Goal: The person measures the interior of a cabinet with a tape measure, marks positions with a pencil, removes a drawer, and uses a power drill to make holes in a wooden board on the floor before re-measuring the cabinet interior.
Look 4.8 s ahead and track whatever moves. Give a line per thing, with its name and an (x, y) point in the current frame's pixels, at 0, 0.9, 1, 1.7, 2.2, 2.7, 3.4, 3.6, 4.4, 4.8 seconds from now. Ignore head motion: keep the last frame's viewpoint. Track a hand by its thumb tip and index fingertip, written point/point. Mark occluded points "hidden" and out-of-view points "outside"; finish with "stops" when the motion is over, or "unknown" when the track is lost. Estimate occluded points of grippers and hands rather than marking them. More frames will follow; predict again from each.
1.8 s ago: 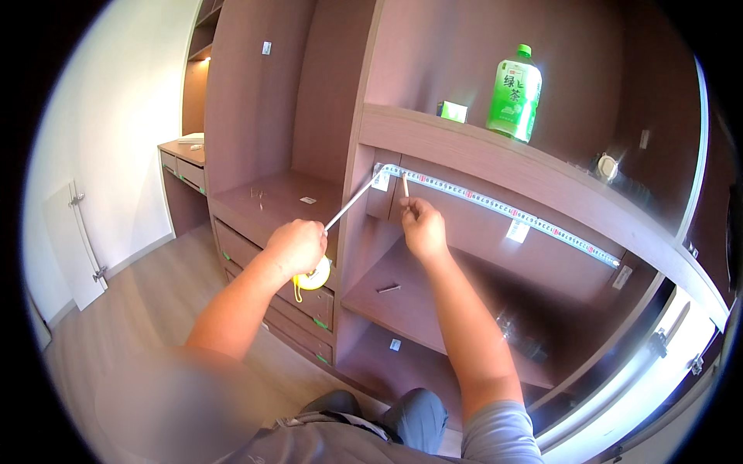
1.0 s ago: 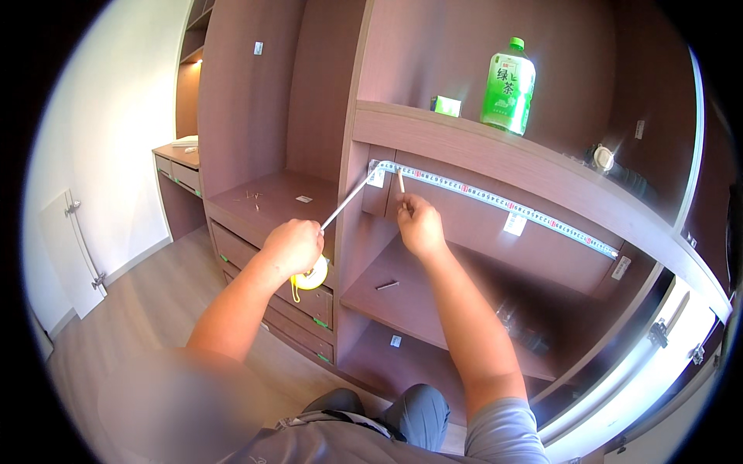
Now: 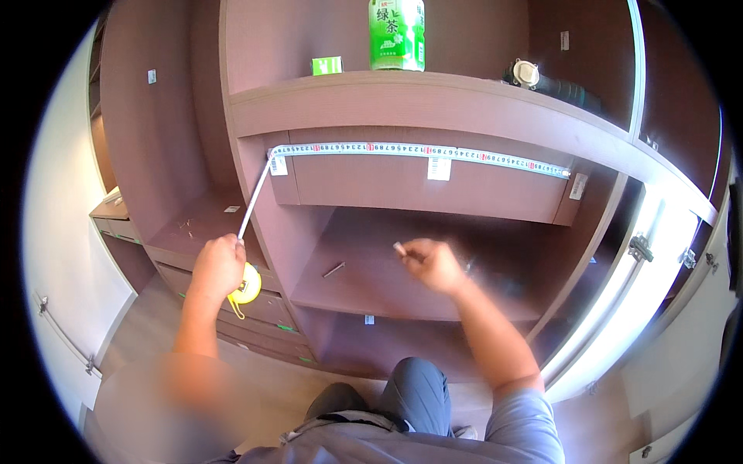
wooden pencil: (402, 251) (474, 151) (476, 150) (474, 147) (474, 146) (473, 147) (474, 139) (472, 141) (440, 124) (441, 119)
left hand: (240, 243)/(235, 253) (238, 244)/(233, 253) (237, 245)/(232, 253) (234, 246)/(231, 254) (235, 247)/(232, 255) (236, 248)/(232, 257) (237, 248)/(234, 256) (236, 248)/(233, 257) (235, 253)/(231, 262) (235, 258)/(234, 264)
right hand: (405, 259)/(402, 251) (457, 150)/(456, 144) (459, 148)/(459, 143) (456, 145)/(457, 139) (455, 145)/(457, 139) (454, 145)/(456, 140) (456, 138)/(458, 131) (454, 140)/(456, 133) (443, 144)/(438, 127) (441, 142)/(432, 124)

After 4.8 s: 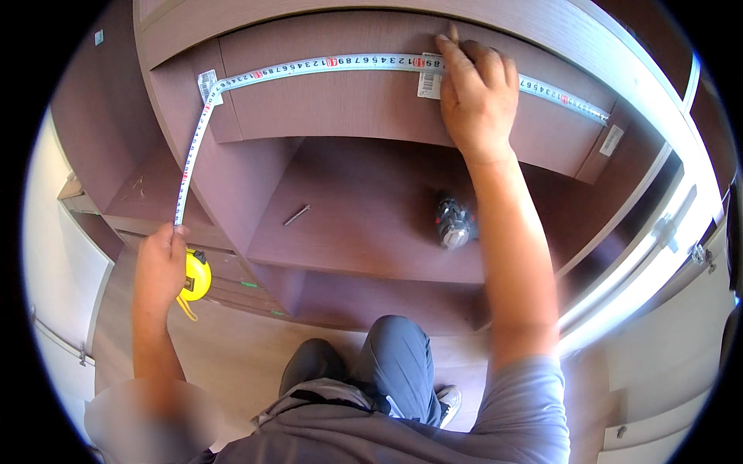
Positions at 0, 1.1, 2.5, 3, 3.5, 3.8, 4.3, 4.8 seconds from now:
yellow tape measure: (195, 276) (232, 332) (399, 380) (390, 375) (409, 385) (415, 375) (390, 341) (405, 345)
wooden pencil: (453, 34) (506, 123) hidden hidden (399, 309) (402, 326) (410, 290) (416, 292)
small green and blue box: outside outside outside outside outside (254, 127) (295, 342) (308, 370)
left hand: (177, 231)/(179, 236) (235, 295)/(230, 298) (430, 333)/(428, 326) (412, 314)/(406, 294) outside outside (283, 334)/(303, 326) (293, 361)/(315, 354)
right hand: (449, 65)/(438, 38) (502, 154)/(495, 139) (422, 355)/(420, 338) (394, 349)/(386, 343) (405, 329)/(400, 324) (402, 329)/(401, 324) (415, 301)/(411, 296) (412, 323)/(413, 321)

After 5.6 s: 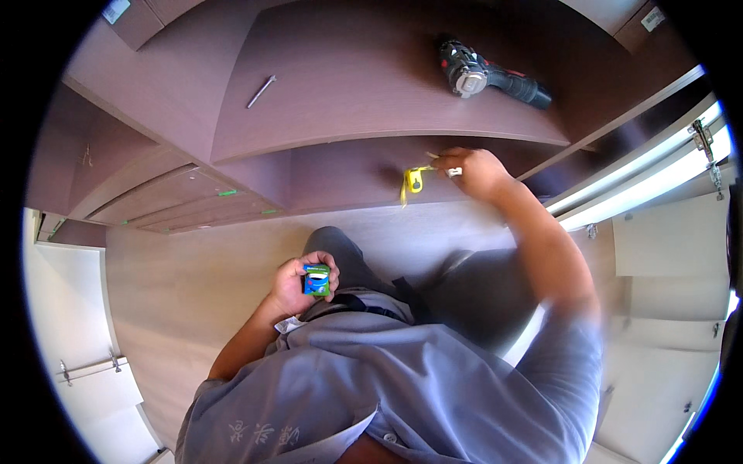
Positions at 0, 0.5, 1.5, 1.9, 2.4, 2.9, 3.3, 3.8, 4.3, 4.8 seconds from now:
yellow tape measure: (414, 180) (405, 170) (390, 155) stops
wooden pencil: (434, 157) (428, 120) (401, 7) (378, 36) (383, 26) (387, 28) (399, 30) (406, 28) (411, 25) (388, 57)
small green and blue box: (316, 280) (310, 288) (349, 45) (343, 58) (359, 50) (361, 37) (362, 41) (317, 39) stops
bunch of black keys: hidden hidden hidden hidden hidden hidden (347, 77) (334, 90) (334, 90) (330, 76)
left hand: (303, 267)/(330, 264) (309, 267)/(322, 273) (336, 26)/(362, 37) (343, 38)/(360, 39) (350, 47)/(357, 44) (337, 42)/(349, 32) (348, 52)/(352, 45) (312, 43)/(308, 27) (325, 48)/(329, 42) (334, 85)/(333, 74)
right hand: (448, 174)/(435, 165) (407, 159)/(411, 158) (375, 65)/(376, 36) (367, 51)/(369, 49) (373, 49)/(374, 46) (379, 51)/(380, 49) (388, 51)/(388, 48) (391, 49)/(391, 44) (396, 44)/(396, 40) (383, 96)/(384, 79)

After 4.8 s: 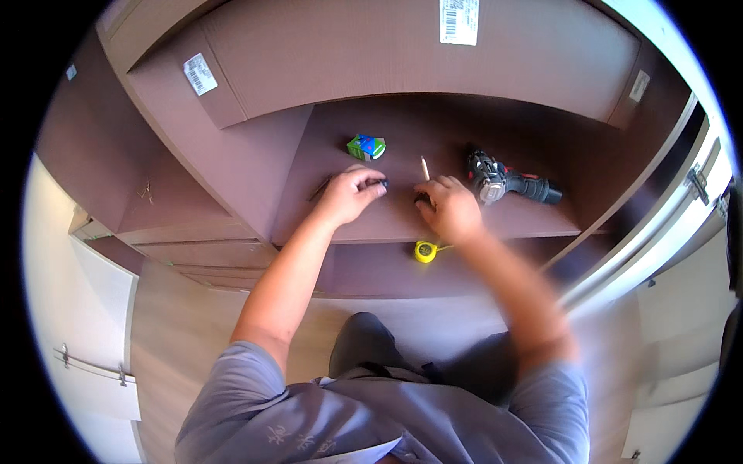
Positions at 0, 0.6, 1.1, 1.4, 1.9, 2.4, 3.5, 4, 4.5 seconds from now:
wooden pencil: (425, 171) (423, 183) (436, 162) (436, 164) (437, 168) (437, 165) (444, 176) stops
black square lock body: (421, 200) (414, 211) (416, 213) (406, 204) (376, 176) (342, 159) (349, 154) stops
bunch of black keys: (378, 184) (374, 185) (374, 185) (374, 185) (374, 185) (374, 185) (381, 164) (380, 168) (372, 167)
left hand: (380, 190)/(380, 179) (368, 171)/(367, 159) (406, 217)/(416, 201) (401, 210)/(406, 197) (377, 181)/(375, 166) (340, 153)/(345, 144) (338, 154)/(333, 152) (357, 165)/(340, 153) (359, 167)/(352, 146)
right hand: (421, 203)/(421, 188) (413, 213)/(413, 191) (442, 188)/(429, 174) (435, 191)/(429, 174) (433, 188)/(432, 170) (431, 193)/(428, 177) (371, 167)/(380, 159) (371, 172)/(380, 163) (373, 171)/(378, 167)

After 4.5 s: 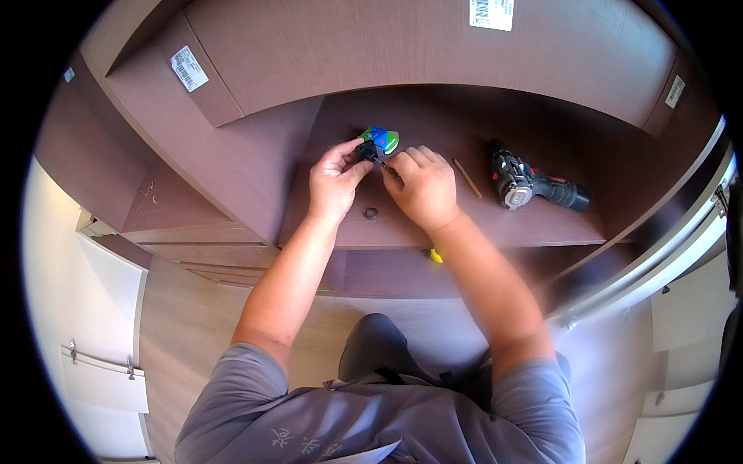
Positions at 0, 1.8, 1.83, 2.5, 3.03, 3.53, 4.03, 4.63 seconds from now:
yellow tape measure: (437, 255) (437, 255) (437, 255) (437, 255) (437, 255) (438, 284) (438, 334) (462, 337)
black square lock body: (367, 152) (369, 157) (369, 157) (325, 149) (354, 148) (350, 158) (368, 232) (287, 292)
bunch of black keys: (387, 167) (396, 169) (396, 168) (391, 192) (397, 194) stops
small silver lock cylinder: hidden hidden hidden (407, 171) (440, 191) stops
left hand: (372, 164)/(364, 141) (369, 162)/(375, 145) (368, 160)/(374, 145) (318, 142)/(334, 139) (369, 154)/(365, 141) (366, 168)/(358, 149) (381, 244)/(383, 220) (288, 298)/(296, 287)
right hand: (387, 170)/(393, 166) (382, 171)/(390, 162) (382, 172)/(389, 163) (392, 165)/(396, 164) (446, 298)/(444, 281) (425, 273)/(429, 261) (439, 352)/(430, 307) (455, 350)/(452, 313)

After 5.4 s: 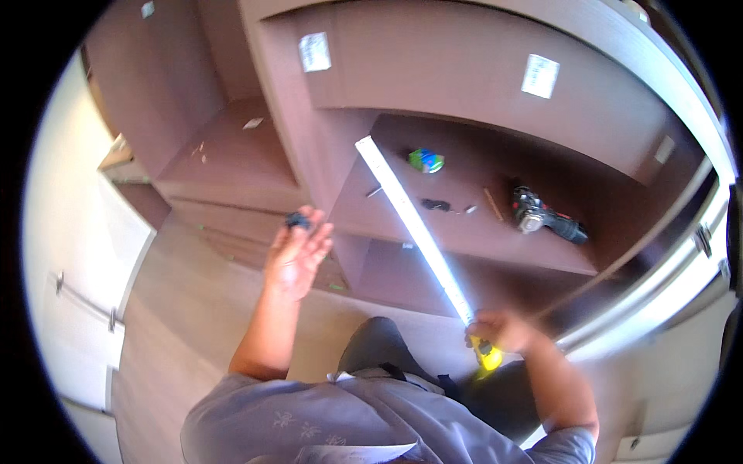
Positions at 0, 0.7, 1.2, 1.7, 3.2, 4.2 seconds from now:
black square lock body: (298, 222) (325, 219) stops
left hand: (298, 229)/(305, 211) (330, 230)/(336, 204) (323, 232)/(332, 205) (321, 236)/(330, 205) (326, 237)/(340, 204) (323, 240)/(337, 203)
right hand: (468, 332)/(467, 337) (476, 335)/(482, 334) stops

